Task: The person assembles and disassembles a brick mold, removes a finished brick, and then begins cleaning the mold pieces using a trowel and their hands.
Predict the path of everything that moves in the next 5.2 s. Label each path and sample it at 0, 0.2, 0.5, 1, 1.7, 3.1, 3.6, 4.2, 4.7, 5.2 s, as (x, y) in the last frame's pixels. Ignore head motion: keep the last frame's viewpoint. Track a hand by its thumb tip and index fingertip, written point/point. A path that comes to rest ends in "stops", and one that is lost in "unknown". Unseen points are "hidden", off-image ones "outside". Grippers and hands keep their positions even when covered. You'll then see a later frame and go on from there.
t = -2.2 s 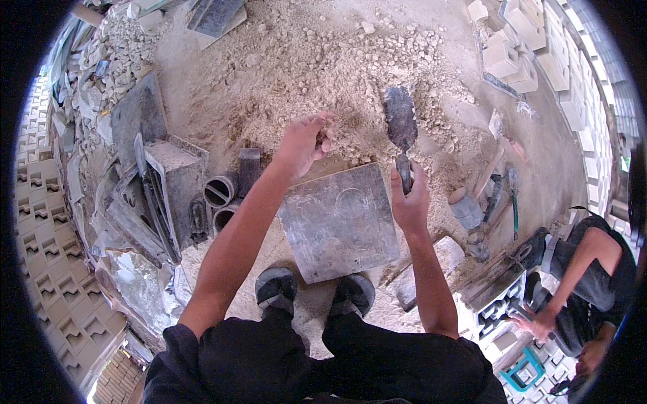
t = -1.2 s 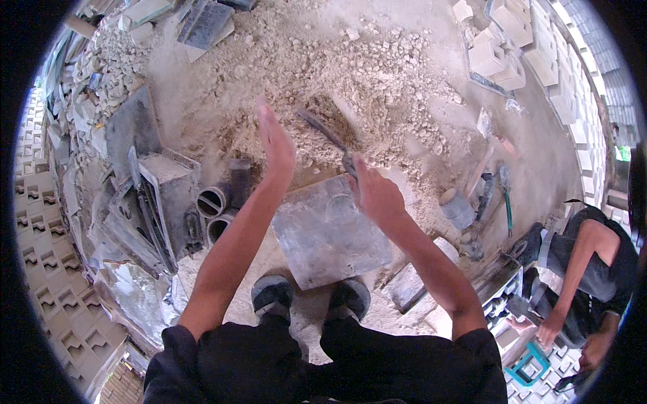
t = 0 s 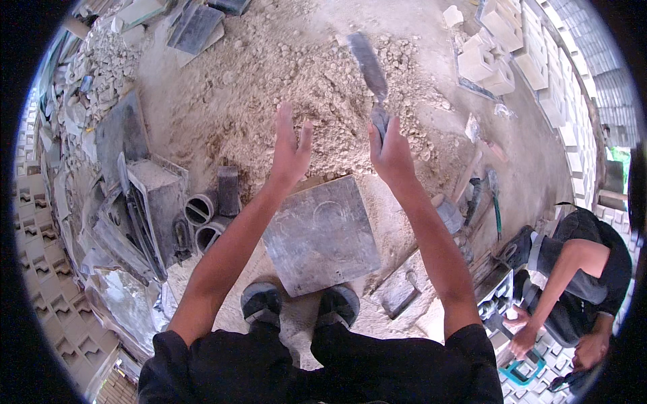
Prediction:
metal trowel: (372, 79) (373, 71) (407, 82) (357, 139) (291, 127) (312, 205) (294, 187) (277, 184) (269, 244) (262, 267)
L-shaped metal mold half: (162, 199) (162, 199) (162, 199) (162, 199) (162, 199) (162, 199) (162, 199) (162, 199) (162, 199) (165, 220)
short pipe with divider: (201, 208) (201, 208) (201, 208) (201, 208) (201, 208) (201, 208) (212, 223) (218, 269) (213, 312) (213, 312)
narrow gray pipe: hidden hidden hidden hidden hidden hidden hidden (250, 252) (236, 275) (236, 275)
small dark rectangular block: (227, 190) (227, 190) (227, 190) (227, 190) (227, 190) (227, 190) (227, 190) (227, 190) (209, 221) (195, 250)
left hand: (310, 123)/(287, 104) (314, 125)/(290, 105) (296, 122)/(263, 102) (281, 115)/(256, 108) (237, 119)/(251, 106) (240, 195)/(230, 188) (249, 225)/(244, 210) (262, 259)/(245, 233) (218, 233)/(217, 213) (209, 257)/(211, 245)
right hand: (369, 128)/(382, 129) (378, 116)/(392, 117) (402, 121)/(408, 130) (357, 147)/(360, 163) (309, 173)/(325, 166) (338, 238)/(346, 218) (324, 223)/(333, 206) (304, 221)/(314, 205) (295, 279)/(299, 261) (281, 296)/(286, 285)

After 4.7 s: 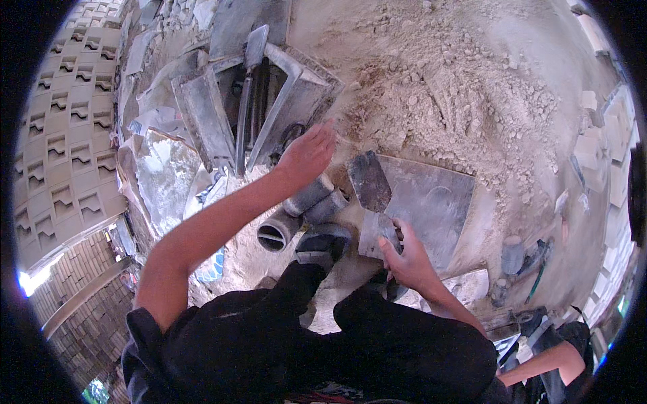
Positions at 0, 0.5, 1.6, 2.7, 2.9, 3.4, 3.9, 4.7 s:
metal trowel: (374, 195) (357, 213) (355, 177) (380, 156) (423, 145) (365, 150) (352, 62) (470, 134)
L-shaped metal mold half: (301, 101) (300, 114) (311, 101) (321, 102) (325, 97) (326, 95) (324, 99) (326, 109)
small dark rectangular block: (332, 140) (301, 160) hidden hidden hidden (294, 161) hidden hidden
left hand: (323, 157)/(333, 137) (301, 174)/(309, 164) (311, 111)/(307, 86) (323, 116)/(320, 76) (325, 117)/(322, 76) (332, 110)/(325, 70) (316, 93)/(306, 63) (327, 100)/(316, 66)
right hand: (383, 240)/(390, 225) (364, 249)/(366, 240) (354, 211)/(356, 207) (381, 176)/(377, 180) (437, 156)/(423, 156) (373, 181)/(367, 183) (364, 81)/(358, 89) (469, 164)/(445, 156)

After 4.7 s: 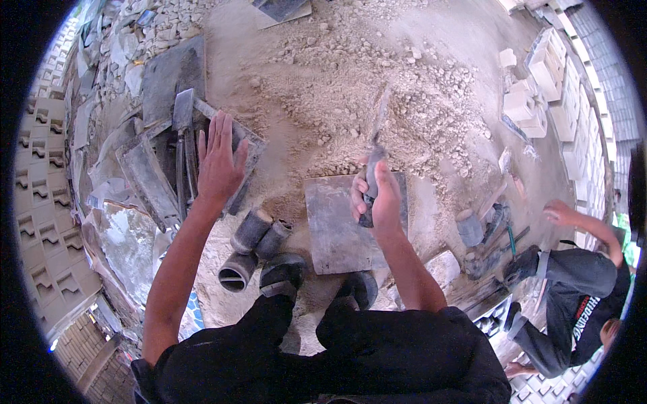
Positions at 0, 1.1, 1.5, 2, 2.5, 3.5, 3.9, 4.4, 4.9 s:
metal trowel: (377, 134) (410, 140) (402, 160) (414, 195) (417, 243) stops
L-shaped metal mold half: (248, 151) (233, 155) (233, 155) (233, 155) (233, 155) (233, 155) (229, 151) (234, 139) (378, 151)
left hand: (246, 143)/(230, 115) (362, 121)/(349, 93) (366, 133)/(350, 108) (306, 158)/(291, 141) (225, 127)/(218, 109) (212, 121)/(208, 109) (177, 124)/(166, 101) (169, 112)/(160, 79) (242, 114)/(239, 97)
right hand: (387, 161)/(364, 162) (394, 170)/(386, 183) (400, 187)/(387, 202) (401, 219)/(409, 221) (340, 179)/(364, 161) (422, 187)/(436, 184) (230, 128)/(279, 110) (252, 128)/(260, 121) (392, 156)/(394, 154)

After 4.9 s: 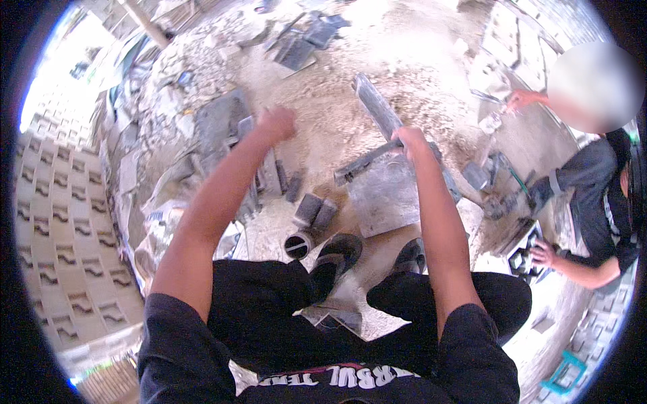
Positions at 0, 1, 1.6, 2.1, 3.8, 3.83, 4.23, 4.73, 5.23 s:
L-shaped metal mold half: (384, 136) (428, 191) (424, 197) (424, 198) (417, 198) (418, 199) (420, 197) (415, 196) (418, 206)
left hand: (292, 126)/(287, 118) (363, 174)/(357, 161) (366, 218)/(362, 208) (352, 179)/(349, 169) (361, 232)/(357, 220) (361, 232)/(356, 219) (362, 231)/(358, 220) (366, 233)/(358, 221) (361, 178)/(367, 172)
right hand: (394, 136)/(395, 135) (437, 191)/(440, 193) (431, 203)/(440, 203) (428, 186)/(439, 185) (420, 190)/(432, 188) (420, 189)/(432, 188) (422, 189)/(433, 188) (419, 187)/(430, 189) (418, 222)/(409, 224)

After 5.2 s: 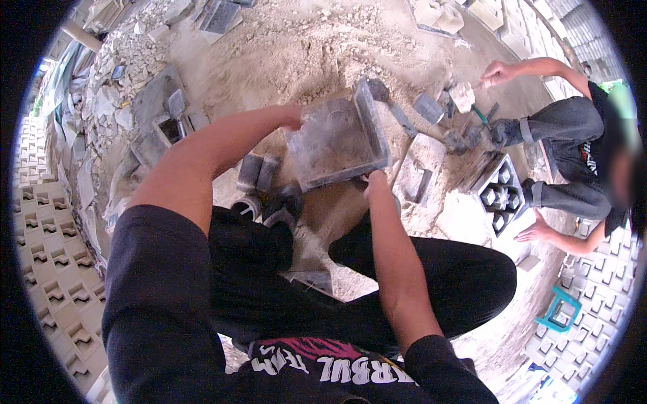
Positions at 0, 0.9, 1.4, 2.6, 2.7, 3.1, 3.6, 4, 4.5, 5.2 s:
square metal base plate: (332, 139) (333, 139) (342, 133) stops
L-shaped metal mold half: (372, 146) (370, 116) (369, 97) (374, 93) stops
L-shaped metal mold half with latch: (152, 144) (152, 144) (152, 144) (152, 144) (152, 144) (152, 144) (152, 144) (169, 163) (151, 171) (96, 172)
long metal tool with flat head: (179, 113) (179, 113) (179, 113) (179, 113) (179, 113) (179, 113) (179, 113) (178, 129) (169, 137) (165, 176)
left hand: (302, 127)/(309, 118) (295, 140)/(285, 147) (296, 109)/(288, 111) (283, 126)/(271, 106) (292, 127)/(285, 104) (287, 122)/(285, 103) (188, 99)/(179, 97) (179, 119)/(159, 124) (152, 132)/(143, 138) (109, 72)/(107, 75)
right hand: (374, 164)/(366, 167) (409, 135)/(387, 136) (373, 126)/(385, 114) (336, 129)/(342, 115) (331, 130)/(338, 116) (331, 150)/(336, 136) (224, 143)/(234, 142) (190, 157)/(201, 152) (184, 167)/(192, 151) (210, 70)/(236, 63)

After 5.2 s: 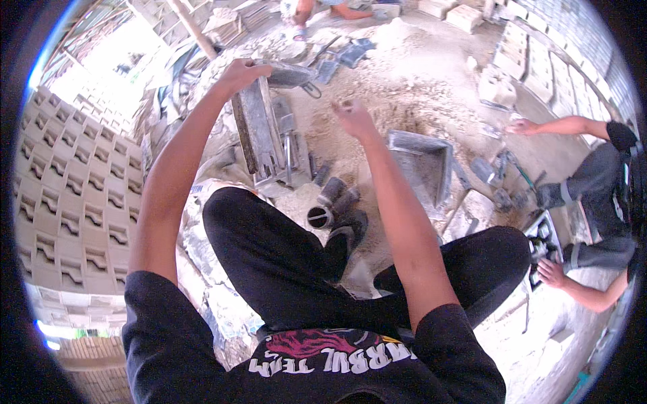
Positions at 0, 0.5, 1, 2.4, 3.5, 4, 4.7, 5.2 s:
L-shaped metal mold half with latch: (258, 113) (370, 115) (435, 98) (392, 200) (405, 199) (390, 197) (397, 196) (390, 191)
left hand: (268, 71)/(259, 73) (337, 53)/(331, 60) (399, 49)/(399, 58) (386, 151)/(371, 163) (395, 175)/(390, 178) (374, 171)/(369, 175) (376, 170)/(374, 173) (371, 164)/(365, 165)
right hand: (333, 102)/(349, 106) (439, 88)/(418, 99) (522, 97)/(497, 98) (431, 187)/(446, 201) (433, 205)/(439, 215) (415, 198)/(423, 207) (419, 194)/(422, 208) (414, 188)/(417, 207)

